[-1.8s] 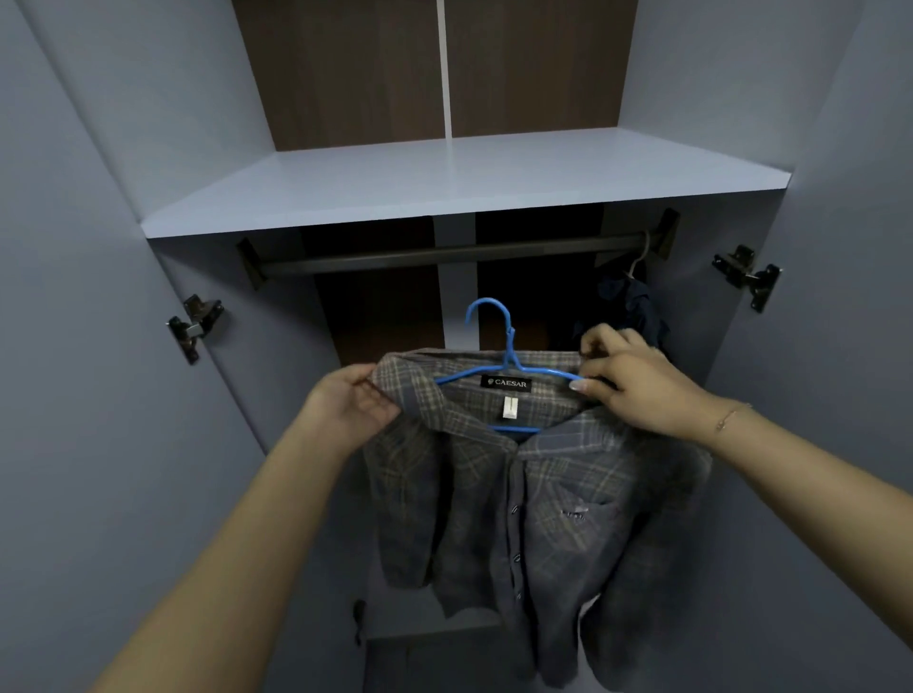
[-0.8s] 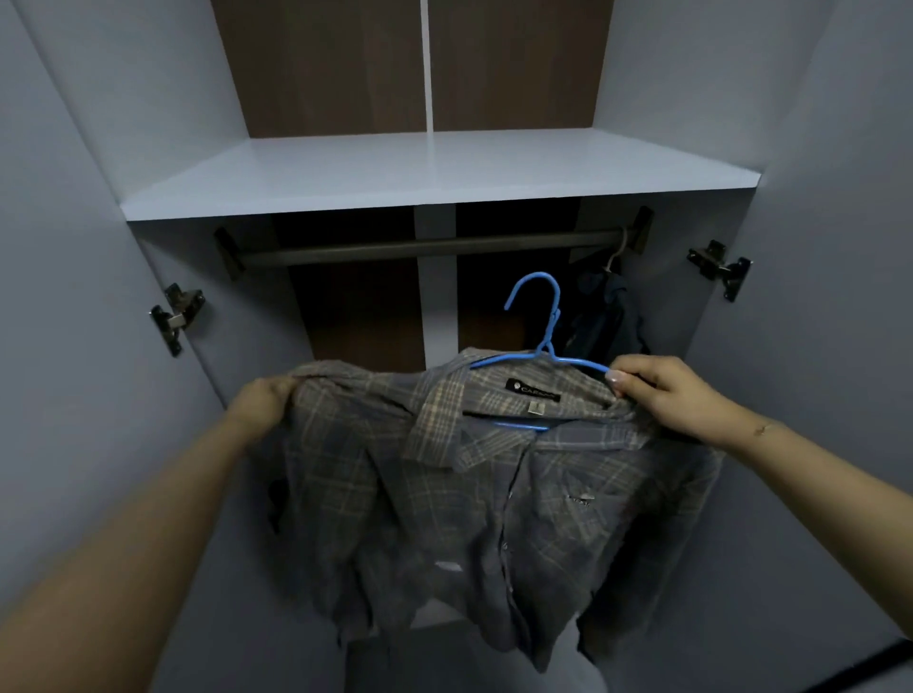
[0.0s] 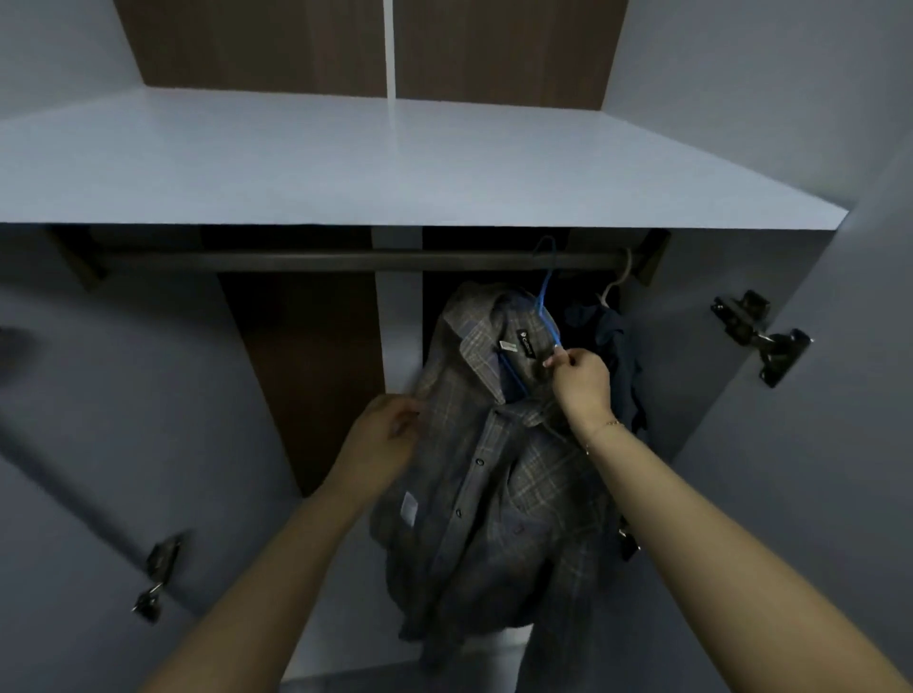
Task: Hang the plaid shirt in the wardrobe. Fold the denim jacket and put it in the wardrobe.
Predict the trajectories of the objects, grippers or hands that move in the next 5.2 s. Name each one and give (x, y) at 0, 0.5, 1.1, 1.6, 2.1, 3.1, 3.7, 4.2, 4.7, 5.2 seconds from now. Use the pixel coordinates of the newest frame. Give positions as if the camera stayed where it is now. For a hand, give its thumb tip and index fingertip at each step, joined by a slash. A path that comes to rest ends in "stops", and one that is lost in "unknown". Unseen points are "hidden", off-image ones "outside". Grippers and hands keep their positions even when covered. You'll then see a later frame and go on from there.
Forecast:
grey plaid shirt: (492, 472) (520, 436) (516, 470) (525, 460) (496, 497) hidden hidden hidden hidden hidden
blue plastic hanger: (542, 309) (555, 308) (553, 317) (557, 298) (524, 341) hidden hidden hidden hidden hidden
left hand: (419, 418)/(436, 409) (443, 410)/(460, 398) (408, 458)/(433, 446) (442, 413)/(463, 399) (206, 616)/(171, 548) unknown
right hand: (560, 345)/(545, 366) (536, 396)/(569, 377) (540, 392)/(551, 401) (528, 353)/(534, 360) (323, 561)/(303, 463) unknown

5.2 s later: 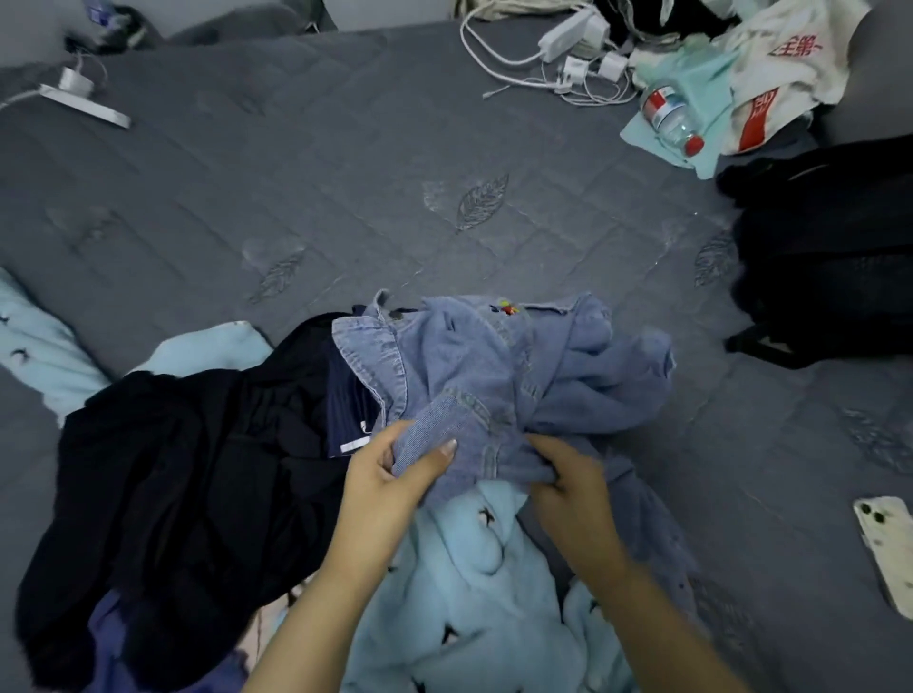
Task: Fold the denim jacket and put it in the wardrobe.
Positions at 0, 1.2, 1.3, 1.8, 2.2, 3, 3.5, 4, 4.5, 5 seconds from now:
blue denim jacket: (506, 393) (625, 543) (624, 543) (680, 585) (902, 601) hidden hidden (729, 491) (512, 440) (503, 458)
left hand: (453, 446)/(455, 438) (639, 451)/(618, 430) (638, 457)/(620, 428) (746, 594)/(735, 550) unknown
right hand: (530, 465)/(507, 441) (746, 558)/(800, 557) (743, 566)/(751, 557) (770, 599)/(806, 550) outside unknown

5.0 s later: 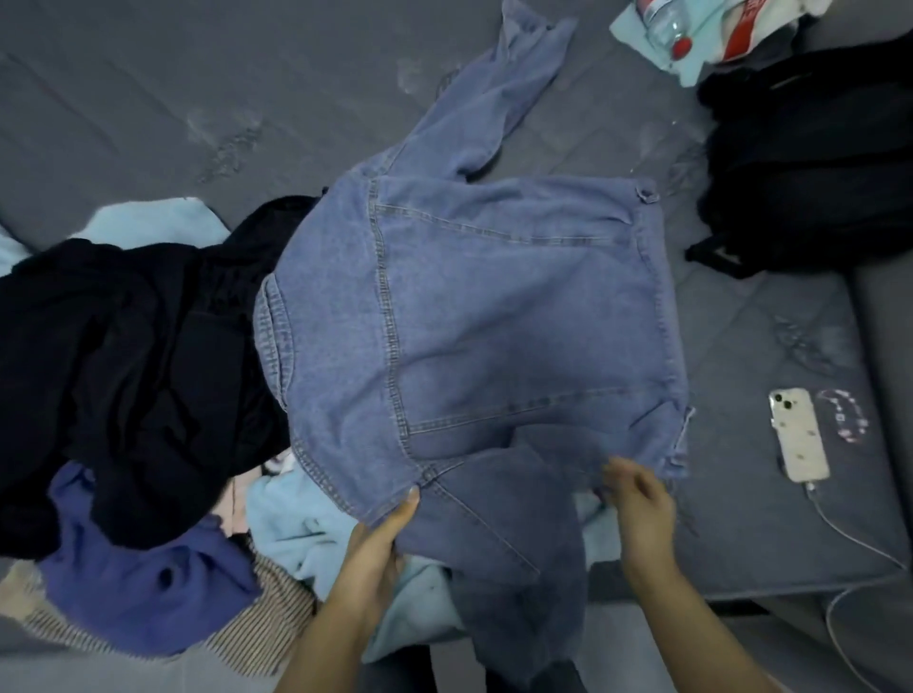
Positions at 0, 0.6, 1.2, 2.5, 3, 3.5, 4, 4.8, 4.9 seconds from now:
blue denim jacket: (478, 343) (499, 360) (505, 402) (508, 334) (503, 327) (514, 325) (512, 328) (486, 330) (485, 328)
left hand: (414, 491)/(417, 483) (391, 527)/(380, 501) (418, 621)/(413, 605) (327, 414)/(338, 414) (398, 368)/(373, 366) (347, 348)/(355, 362) (375, 353)/(356, 362) (408, 392)/(401, 381) (449, 371)/(441, 378)
right hand: (611, 478)/(603, 463) (676, 440)/(654, 434) (651, 504)/(635, 498) (675, 422)/(649, 422) (669, 386)/(704, 367) (728, 393)/(728, 401) (669, 392)/(670, 373) (594, 358)/(608, 363) (604, 342)/(617, 313)

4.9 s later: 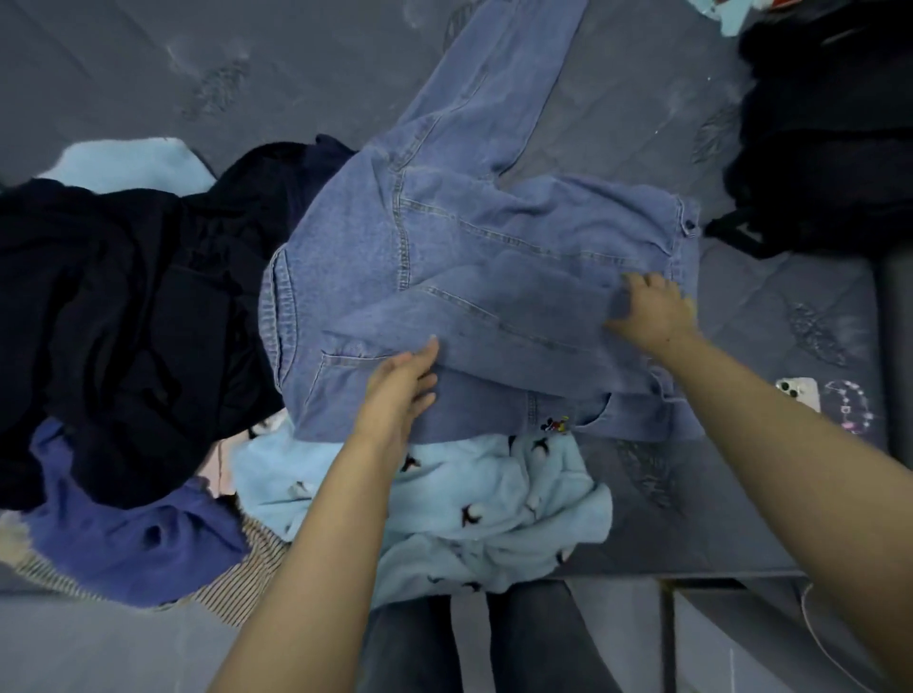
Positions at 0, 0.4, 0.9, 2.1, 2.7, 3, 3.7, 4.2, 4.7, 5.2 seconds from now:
blue denim jacket: (482, 300) (492, 304) (500, 304) (498, 303) (487, 296) (489, 295) (499, 304) (513, 300) (503, 313) (490, 320)
left hand: (440, 345)/(433, 351) (418, 306)/(415, 315) (428, 384)/(426, 398) (409, 329)/(396, 335) (469, 365)/(468, 319) (461, 339)/(453, 317) (465, 187)/(458, 155) (468, 176)/(458, 162) (447, 316)/(471, 304) (545, 296)/(548, 256)
right hand: (608, 321)/(624, 290) (583, 369)/(560, 390) (654, 401)/(645, 401) (653, 336)/(651, 336) (591, 370)/(616, 340) (608, 369)/(622, 345) (621, 230)/(636, 188) (657, 238)/(672, 196) (720, 371)/(711, 358) (585, 302)/(583, 268)

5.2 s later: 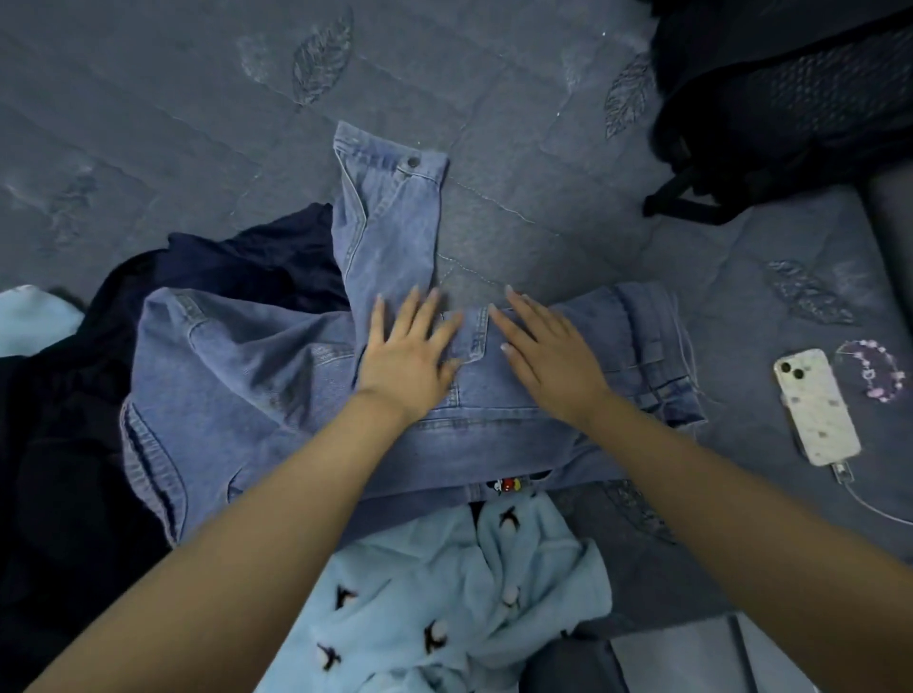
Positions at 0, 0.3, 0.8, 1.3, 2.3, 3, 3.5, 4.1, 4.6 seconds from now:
blue denim jacket: (407, 397) (409, 405) (417, 396) (373, 402) (387, 412) (396, 415) (402, 419) (409, 419) (416, 418)
left hand: (460, 355)/(456, 305) (452, 370)/(424, 313) (258, 316)/(232, 269) (267, 376)/(263, 369) (396, 472)/(390, 378) (399, 480)/(413, 439) (374, 437)/(343, 395) (327, 443)/(348, 488) (403, 420)/(389, 414)
right hand: (512, 345)/(501, 306) (547, 350)/(553, 328) (324, 348)/(324, 320) (389, 250)/(401, 267) (557, 277)/(523, 287) (604, 389)/(611, 400) (618, 382)/(610, 387) (661, 378)/(655, 401) (685, 356)/(641, 351)

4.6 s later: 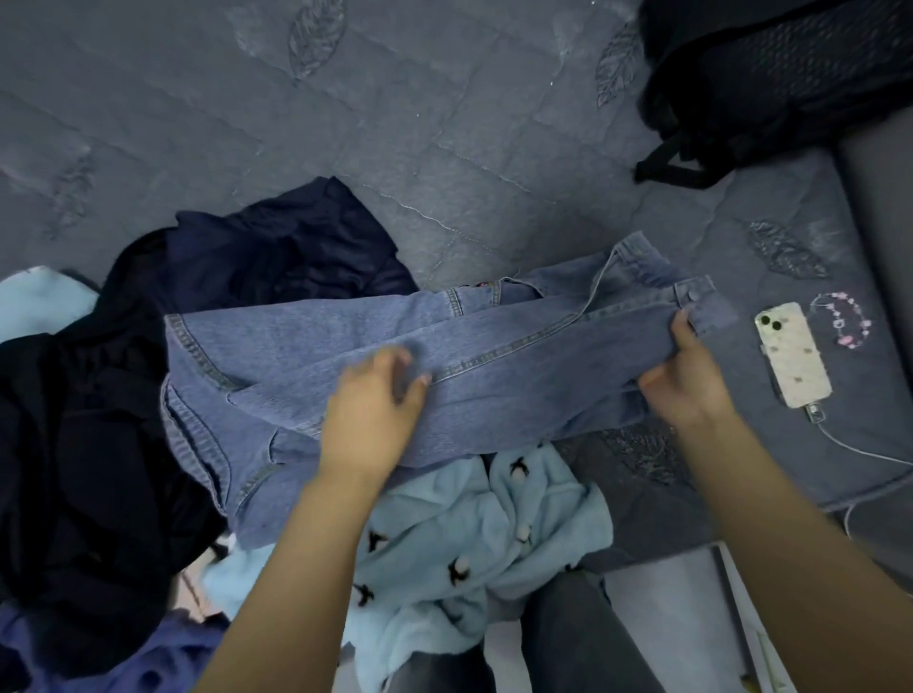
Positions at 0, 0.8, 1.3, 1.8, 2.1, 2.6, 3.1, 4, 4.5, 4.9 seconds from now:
blue denim jacket: (428, 379) (423, 366) (465, 365) (479, 363) (503, 373) (308, 406) (292, 405) (270, 510) (275, 515) (280, 508)
left hand: (423, 374)/(408, 371) (546, 369)/(548, 323) (634, 335)/(640, 342) (672, 286)/(638, 266) (549, 252)/(553, 240) (170, 359)/(209, 342) (229, 352)/(231, 338) (174, 514)/(174, 502) (208, 631)/(209, 664) (189, 483)/(182, 482)
right hand: (677, 308)/(635, 307) (679, 372)/(670, 368) (703, 395)/(657, 391) (678, 374)/(653, 361) (638, 393)/(651, 356) (249, 547)/(245, 465) (282, 496)/(247, 447) (352, 436)/(358, 436) (367, 581)/(382, 600) (384, 515)/(379, 521)

